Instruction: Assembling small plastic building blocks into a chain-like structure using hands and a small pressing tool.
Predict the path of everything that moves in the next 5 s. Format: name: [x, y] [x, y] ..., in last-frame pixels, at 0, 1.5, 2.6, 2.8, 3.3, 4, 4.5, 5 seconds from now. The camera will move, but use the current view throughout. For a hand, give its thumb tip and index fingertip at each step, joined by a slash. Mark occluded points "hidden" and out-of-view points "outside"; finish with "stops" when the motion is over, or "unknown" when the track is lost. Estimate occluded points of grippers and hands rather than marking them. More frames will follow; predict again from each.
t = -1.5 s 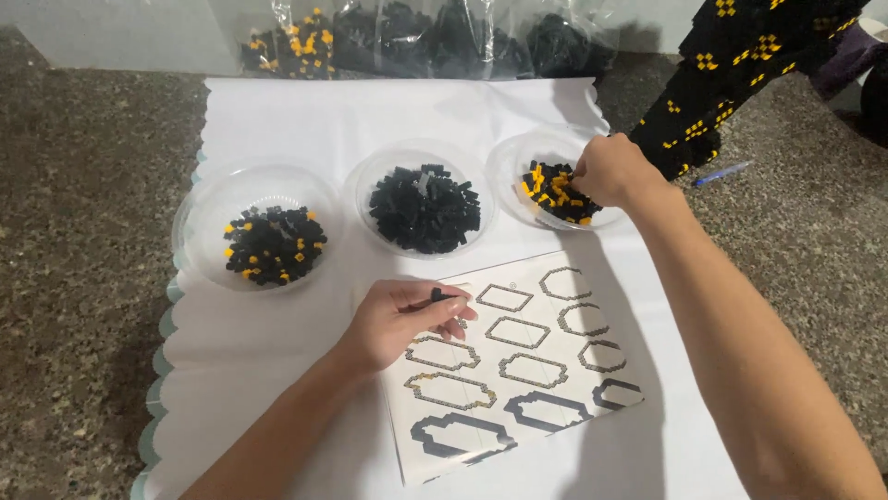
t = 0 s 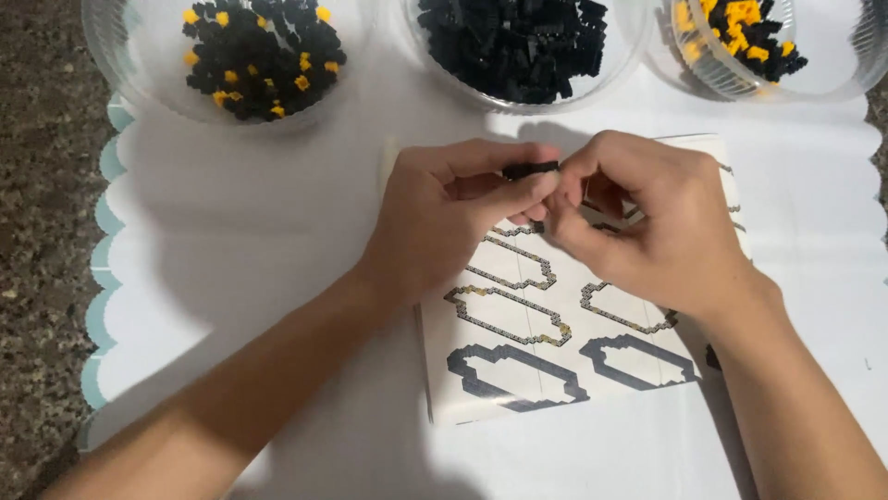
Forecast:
black block strip assembly: [530, 171] [493, 149] [526, 164] [527, 164] [524, 163] stops
small black block: hidden hidden [568, 184] [567, 183] [563, 183] [558, 187] [556, 189] [549, 186]
left hand: [550, 186]/[555, 154] [526, 156]/[530, 131] [531, 155]/[548, 195] stops
right hand: [556, 200]/[575, 214] [526, 181]/[539, 157] [582, 187]/[566, 179] [579, 188]/[562, 177] [575, 184]/[560, 179] [574, 190]/[561, 182] [573, 196]/[561, 184] [566, 194]/[560, 190]

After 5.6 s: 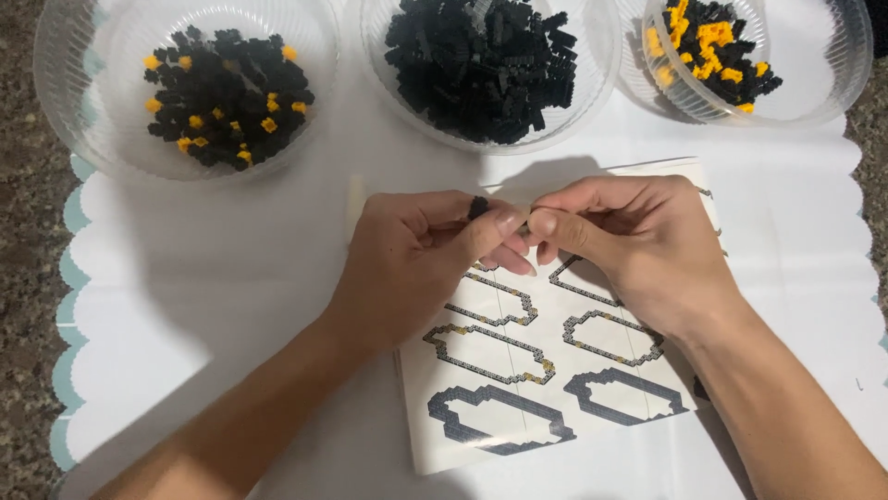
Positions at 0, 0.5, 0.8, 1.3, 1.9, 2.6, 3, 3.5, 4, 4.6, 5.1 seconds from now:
black block strip assembly: [488, 211] [496, 214] [507, 216] [507, 216] [504, 223] [520, 244] [531, 234] [527, 233] [534, 239] [534, 235] [512, 207]
left hand: [510, 215]/[529, 238] [524, 234]/[531, 225] [519, 232]/[535, 219] [507, 229]/[527, 235] [514, 236]/[534, 238] [516, 242]/[535, 271] [490, 210]/[514, 275] [504, 211]/[513, 264] [515, 230]/[525, 266] [507, 220]/[516, 264] [516, 222]/[544, 234]
right hand: [536, 225]/[530, 221] [551, 224]/[545, 209] [557, 228]/[558, 199] [555, 237]/[568, 213] [546, 249]/[562, 224] [539, 264]/[564, 244] [569, 243]/[570, 258] [592, 234]/[564, 247] [554, 241]/[548, 237] [565, 237]/[556, 237] [544, 225]/[557, 209]

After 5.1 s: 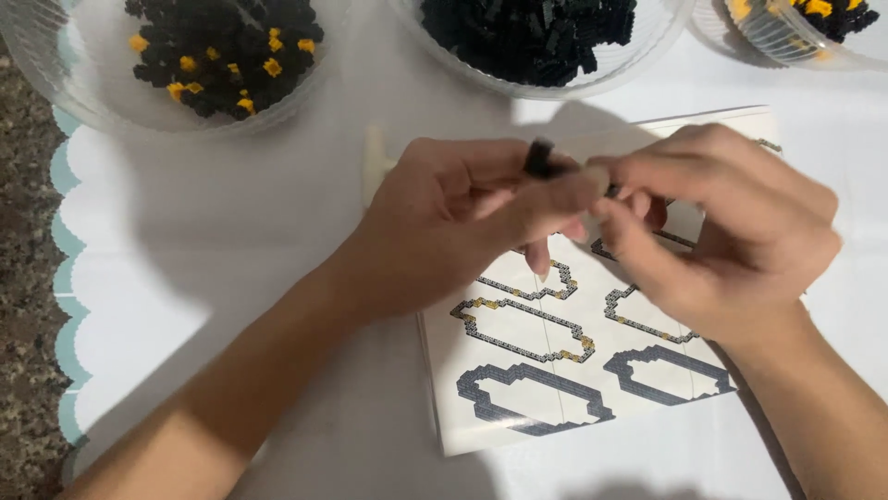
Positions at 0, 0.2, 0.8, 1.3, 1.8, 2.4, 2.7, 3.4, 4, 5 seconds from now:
black block strip assembly: [562, 167] [544, 184] [517, 177] [515, 167] [511, 156] [514, 161] [515, 165] [516, 168] [515, 167] [520, 178]
small black block: hidden hidden hidden hidden [588, 241] [604, 180] [594, 186] [586, 193] [576, 184] hidden
left hand: [577, 186]/[601, 200] [576, 211]/[602, 200] [572, 201]/[573, 212] [566, 190]/[572, 200] [564, 182]/[573, 183] [555, 167]/[561, 206] [560, 174]/[568, 208] [559, 182]/[567, 208] [562, 182]/[569, 185] [555, 197]/[563, 186]
right hand: [597, 189]/[613, 170] [585, 216]/[592, 189] outside outside [610, 224]/[597, 229] [624, 186]/[601, 191] [617, 189]/[597, 194] [610, 196]/[590, 198] [588, 188]/[581, 209] [579, 190]/[577, 206]

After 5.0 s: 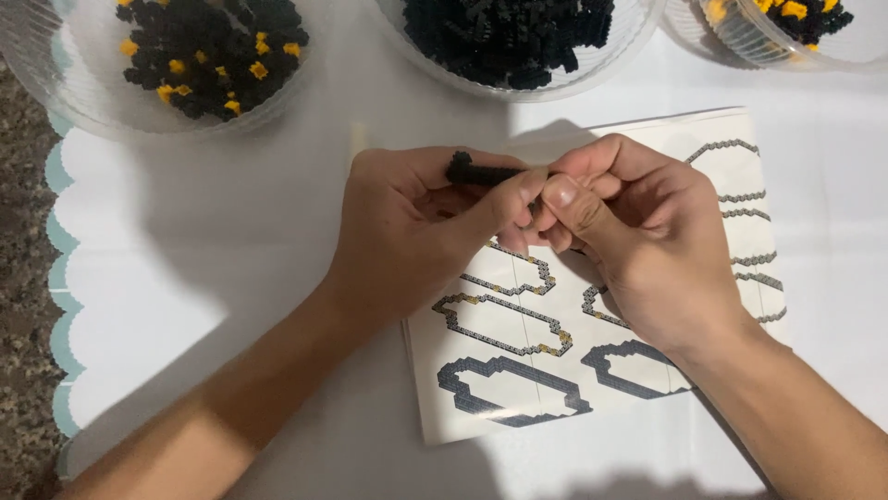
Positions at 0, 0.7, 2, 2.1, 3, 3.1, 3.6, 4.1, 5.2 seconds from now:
black block strip assembly: [494, 174] [506, 172] [509, 186] [496, 191] [489, 166] [490, 167] [492, 168] [486, 182] [482, 186]
small black block: hidden hidden hidden hidden hidden hidden hidden [594, 241] [566, 206]
left hand: [524, 192]/[535, 182] [537, 190]/[546, 192] [551, 232]/[557, 220] [553, 227]/[556, 227] [535, 197]/[537, 236] [533, 194]/[522, 249] [541, 199]/[526, 239] [535, 209]/[552, 200] [525, 209]/[534, 218]
right hand: [551, 186]/[551, 201] [552, 223]/[579, 190] [562, 235]/[579, 215] [558, 237]/[573, 228] outside outside outside [605, 256]/[587, 244] [590, 210]/[568, 198]

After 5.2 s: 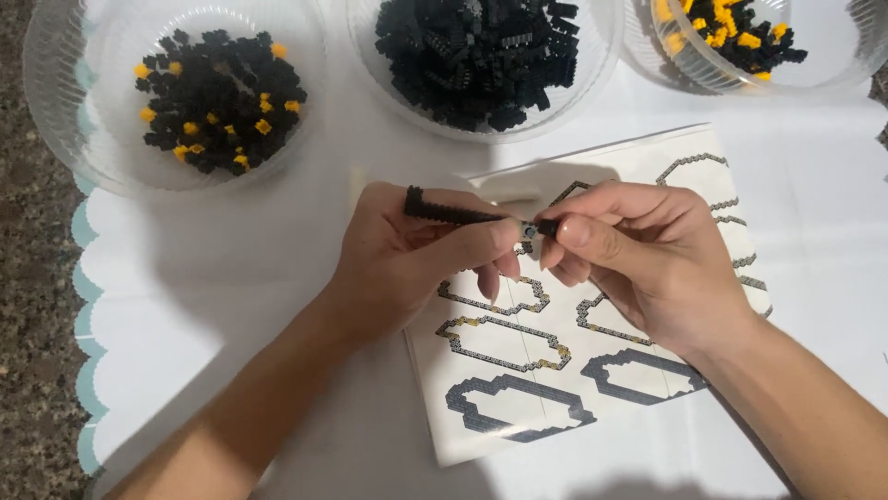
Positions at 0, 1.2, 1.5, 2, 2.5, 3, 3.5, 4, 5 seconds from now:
black block strip assembly: [469, 215] [477, 212] [481, 213] [485, 215] [506, 250] [519, 341] [520, 352] [552, 294] [494, 237]
small black block: [548, 228] [564, 209] [587, 221] hidden hidden hidden hidden hidden hidden
left hand: [508, 234]/[518, 242] [519, 238]/[528, 233] [523, 240]/[533, 233] [524, 239]/[536, 240] [522, 249]/[558, 230] [511, 220]/[542, 211] [524, 227]/[541, 196] [545, 278]/[559, 254] [541, 265]/[552, 250]
right hand: [570, 230]/[549, 220] [583, 225]/[572, 210] [602, 226]/[594, 216] [661, 208]/[656, 233] [579, 225]/[583, 258] [571, 351]/[577, 298] [557, 355]/[557, 343] [580, 298]/[591, 321] [543, 255]/[573, 243]

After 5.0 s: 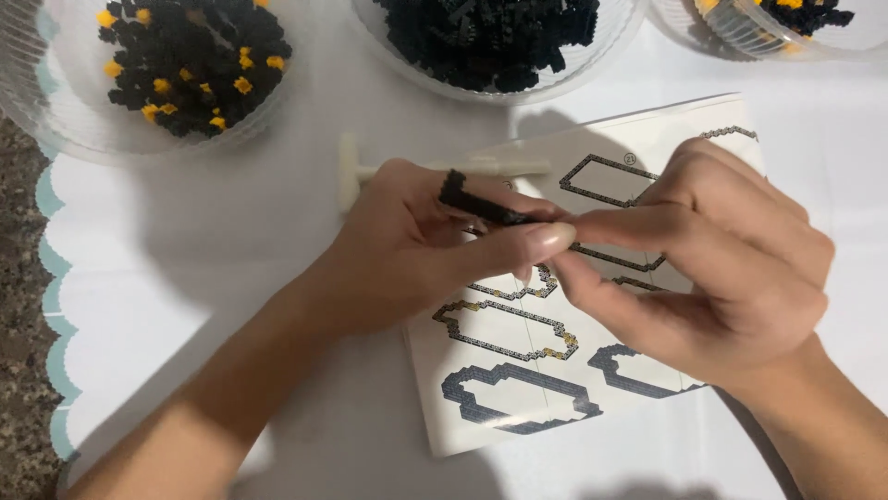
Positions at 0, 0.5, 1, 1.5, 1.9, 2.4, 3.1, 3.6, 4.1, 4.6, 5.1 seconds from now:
black block strip assembly: [497, 211] [491, 218] [474, 180] [464, 176] [456, 168] [455, 169] [470, 184] stops
small black block: hidden hidden hidden [565, 216] [581, 180] [567, 172] [540, 216] [542, 208] [542, 208] [544, 204] [555, 195]
left hand: [549, 244]/[561, 227] [547, 244]/[557, 252] [521, 197]/[533, 206] [516, 189]/[525, 206] [510, 179]/[518, 190] [509, 178]/[523, 191] [524, 200]/[534, 211] [524, 201]/[528, 202] [522, 203]/[525, 196] [515, 188]/[527, 191] [515, 189]/[526, 204]
right hand: [551, 233]/[586, 220] [553, 236]/[583, 211] [620, 220]/[552, 211] [553, 242]/[542, 213] [579, 196]/[578, 162] [575, 193]/[570, 164] [546, 233]/[558, 214] [542, 231]/[553, 212] [541, 227]/[554, 212] [558, 218]/[555, 205] [575, 204]/[559, 194]

